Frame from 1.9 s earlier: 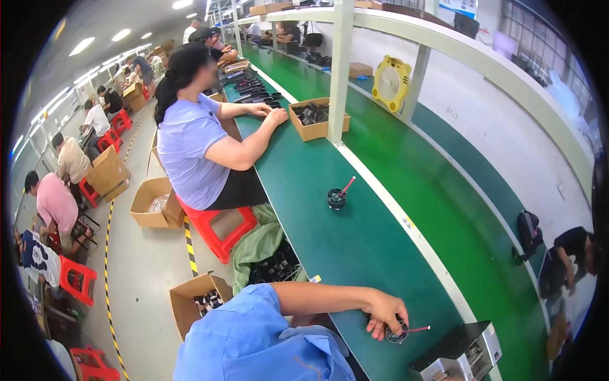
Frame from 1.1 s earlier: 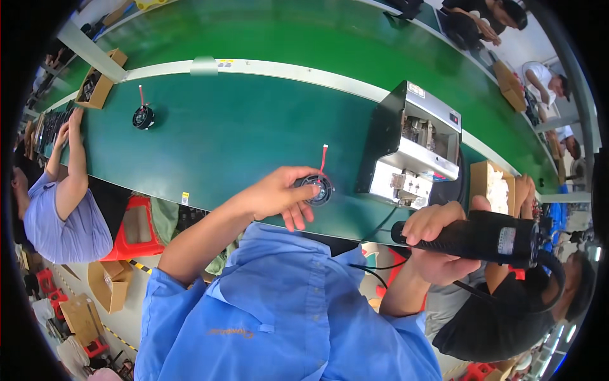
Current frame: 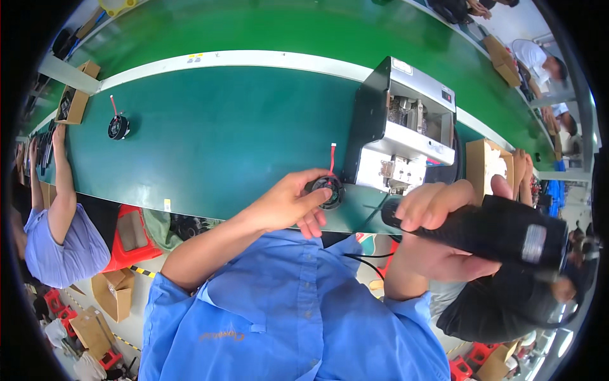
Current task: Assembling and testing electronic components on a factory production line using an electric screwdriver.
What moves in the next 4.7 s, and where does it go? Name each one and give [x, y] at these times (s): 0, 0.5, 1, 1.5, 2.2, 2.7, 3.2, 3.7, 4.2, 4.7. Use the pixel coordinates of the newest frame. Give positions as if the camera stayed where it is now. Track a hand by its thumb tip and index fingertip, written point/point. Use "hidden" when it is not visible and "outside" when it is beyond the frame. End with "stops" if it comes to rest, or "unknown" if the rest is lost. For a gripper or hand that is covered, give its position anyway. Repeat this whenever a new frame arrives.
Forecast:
round black motor part with red wire: [326, 191] [327, 194] [328, 193] [327, 194] [308, 203] [324, 207] [328, 207] [329, 208] [303, 206] [174, 170]
black electric screwdriver: [485, 231] [449, 219] [445, 213] [433, 216] [508, 188] [456, 246] [440, 228] [428, 229] [452, 193] [454, 198]
left hand: [329, 191]/[334, 182] [330, 193]/[333, 182] [333, 192]/[335, 182] [332, 191]/[337, 182] [308, 204]/[316, 191] [329, 209]/[336, 198] [331, 208]/[338, 203] [331, 209]/[338, 204] [313, 206]/[324, 198] [212, 154]/[182, 124]
right hand: [504, 279]/[506, 171] [456, 274]/[455, 150] [450, 271]/[442, 147] [431, 273]/[422, 156] [523, 236]/[506, 130] [471, 292]/[473, 182] [443, 284]/[445, 157] [427, 283]/[415, 174] [493, 232]/[456, 139] [459, 212]/[444, 169]

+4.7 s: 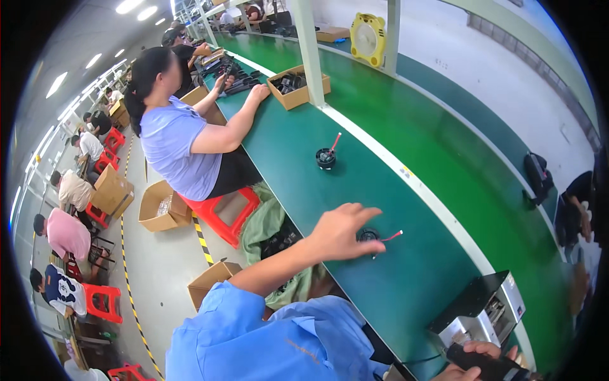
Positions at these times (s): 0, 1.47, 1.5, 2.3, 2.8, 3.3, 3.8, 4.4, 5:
round black motor part with red wire: [368, 240] [314, 139] stops
black electric screwdriver: [485, 365] [483, 319] [483, 317] [493, 359] [461, 353] [468, 356] [483, 361] [473, 355] [462, 349]
left hand: [380, 248]/[379, 211] [337, 155]/[333, 131] [343, 160]/[341, 137] [448, 246]/[448, 247] [447, 259]/[444, 259] [445, 262]/[443, 262] stops
right hand: [484, 371]/[491, 348] [453, 330]/[464, 335] [453, 328]/[466, 330] [474, 350]/[493, 335] [476, 357]/[475, 343] [476, 357]/[483, 341] [474, 357]/[470, 345] stops

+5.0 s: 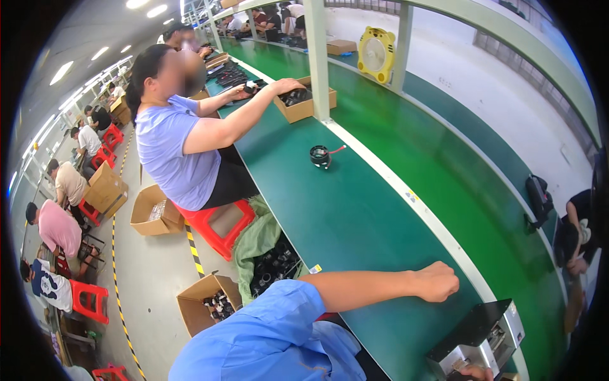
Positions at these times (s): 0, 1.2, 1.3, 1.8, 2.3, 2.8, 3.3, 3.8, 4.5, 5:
black electric screwdriver: [462, 377] outside outside outside outside outside outside outside outside outside
right hand: outside/[469, 371] outside/[474, 372] outside/[476, 372] outside/[472, 373] outside/[488, 369] outside/[483, 372] outside/[482, 372] outside/[483, 372] outside/[482, 375] outside/[472, 376]

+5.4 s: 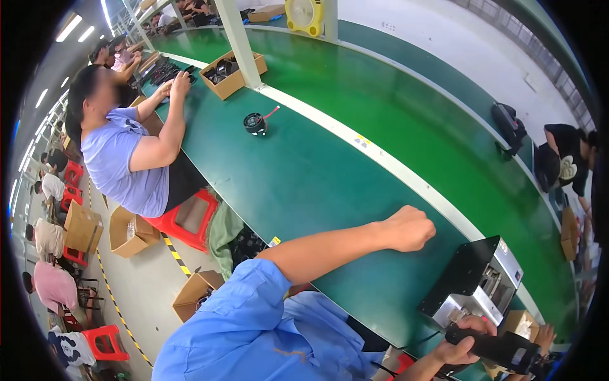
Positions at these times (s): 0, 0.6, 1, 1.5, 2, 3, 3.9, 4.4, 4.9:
left hand: [418, 237]/[417, 237] [466, 194]/[474, 209] [451, 230]/[501, 131] [393, 107]/[422, 39] [501, 156]/[479, 44] unknown

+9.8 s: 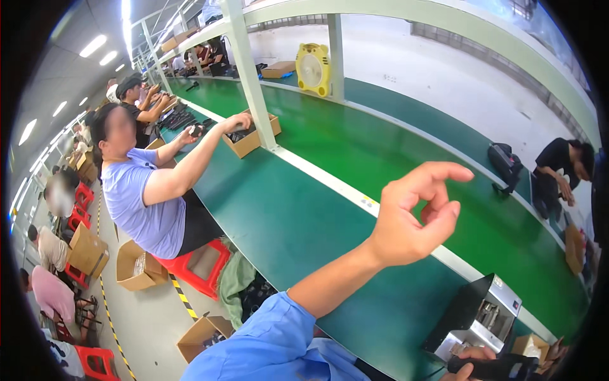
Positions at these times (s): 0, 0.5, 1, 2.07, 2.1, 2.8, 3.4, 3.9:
black electric screwdriver: [493, 368] [494, 369] [472, 370] [476, 371] [476, 371] [479, 371] [483, 377] [489, 373]
left hand: [453, 211]/[462, 175] [465, 276]/[493, 264] outside outside outside outside outside/[445, 358] [458, 345]/[524, 323]
right hand: [475, 365]/[469, 352] [475, 366]/[470, 351] [438, 356]/[465, 344] [446, 358]/[471, 346] [446, 358]/[471, 345] [449, 362]/[477, 347] [452, 365]/[475, 348] [463, 369]/[484, 350]

